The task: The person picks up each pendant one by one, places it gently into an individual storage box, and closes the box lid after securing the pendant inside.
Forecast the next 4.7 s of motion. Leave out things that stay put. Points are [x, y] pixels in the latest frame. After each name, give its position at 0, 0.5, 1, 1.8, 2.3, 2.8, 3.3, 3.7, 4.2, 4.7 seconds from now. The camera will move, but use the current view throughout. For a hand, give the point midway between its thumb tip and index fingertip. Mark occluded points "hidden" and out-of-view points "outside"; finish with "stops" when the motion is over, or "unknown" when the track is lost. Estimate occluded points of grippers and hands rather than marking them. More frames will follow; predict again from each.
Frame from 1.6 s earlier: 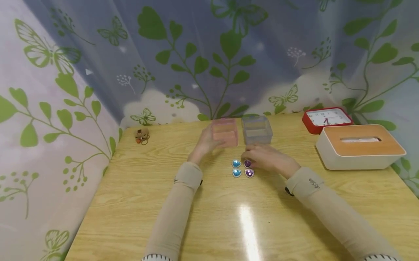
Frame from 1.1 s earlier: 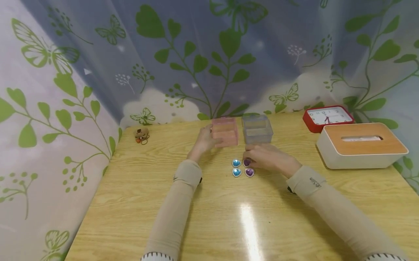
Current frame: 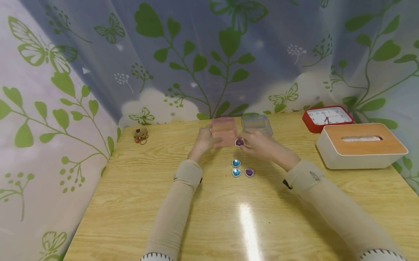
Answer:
purple heart pendant: [239, 142] [234, 133] [229, 131] [222, 126] [219, 130] [218, 134] stops
right hand: [238, 143] [234, 133] [228, 133] [217, 128] [218, 131] [217, 134] [225, 123] [233, 131] [240, 148] [243, 166]

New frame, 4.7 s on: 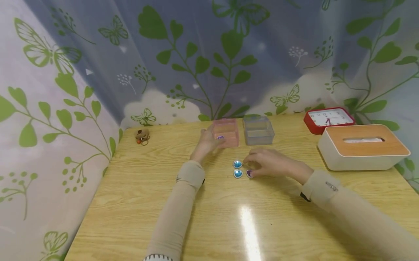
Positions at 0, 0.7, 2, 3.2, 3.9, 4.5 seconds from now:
purple heart pendant: [250, 173] [251, 172] [236, 133] [230, 131] [231, 142] [231, 142]
right hand: [245, 167] [248, 175] [232, 135] [226, 135] [228, 128] [253, 114]

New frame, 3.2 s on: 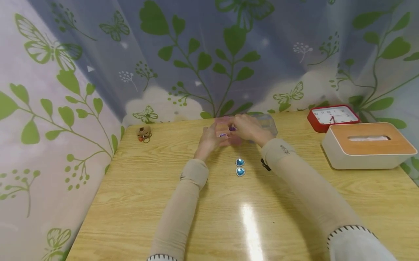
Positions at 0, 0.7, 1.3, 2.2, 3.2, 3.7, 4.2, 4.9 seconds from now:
purple heart pendant: [232, 128] [234, 140] stops
blue heart pendant: [240, 162] [240, 162] [240, 162] [240, 162] [240, 162] [240, 162] [241, 155] [245, 140]
left hand: [221, 129] [221, 128] [221, 128] [234, 137] [242, 163] [240, 162] [243, 156] [247, 143]
right hand: [229, 133] [231, 126] [256, 111] [264, 125] unknown

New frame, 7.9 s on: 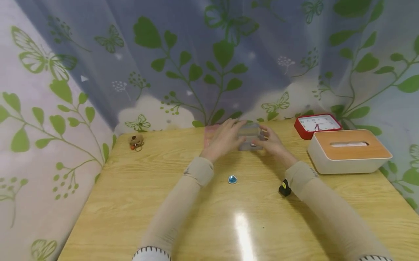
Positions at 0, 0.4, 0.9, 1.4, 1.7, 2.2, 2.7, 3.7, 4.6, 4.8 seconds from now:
blue heart pendant: [232, 179] [232, 179] [232, 179] [232, 179] [232, 179] [232, 179] [235, 171] [240, 152] [244, 134] [244, 133]
left hand: [244, 130] [240, 142] [236, 165] [233, 178] [232, 180] [231, 179] [235, 171] [240, 153] [244, 135] [244, 134]

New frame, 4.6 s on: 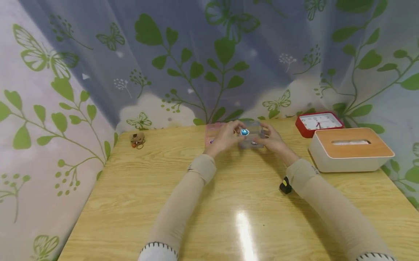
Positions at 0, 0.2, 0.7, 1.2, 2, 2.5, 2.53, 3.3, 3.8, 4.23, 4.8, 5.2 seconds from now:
blue heart pendant: [245, 132] [245, 131] [245, 130] [243, 141] [243, 141] [243, 141] [243, 141] [243, 141] [243, 141] [243, 141] [243, 141] hidden
left hand: [244, 133] [245, 132] [245, 131] [245, 128] [237, 112] [237, 115] [237, 115] [238, 115] [241, 123] [243, 128] [244, 135] [243, 134]
right hand: [255, 130] [256, 130] [255, 130] [256, 130] [260, 116] [259, 116] [259, 116] [262, 111] [258, 118] [257, 124] [256, 128] [256, 128]

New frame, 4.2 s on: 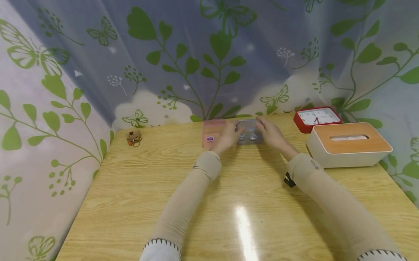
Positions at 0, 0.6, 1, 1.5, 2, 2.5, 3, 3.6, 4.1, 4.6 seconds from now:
left hand: [241, 124] [242, 132] [241, 131] [209, 112] [203, 120] [204, 122] [199, 120] [198, 119] [199, 120] [199, 124]
right hand: [254, 120] [253, 124] [253, 124] [238, 109] [222, 115] [222, 116] [223, 114] [221, 114] [220, 118] [218, 120]

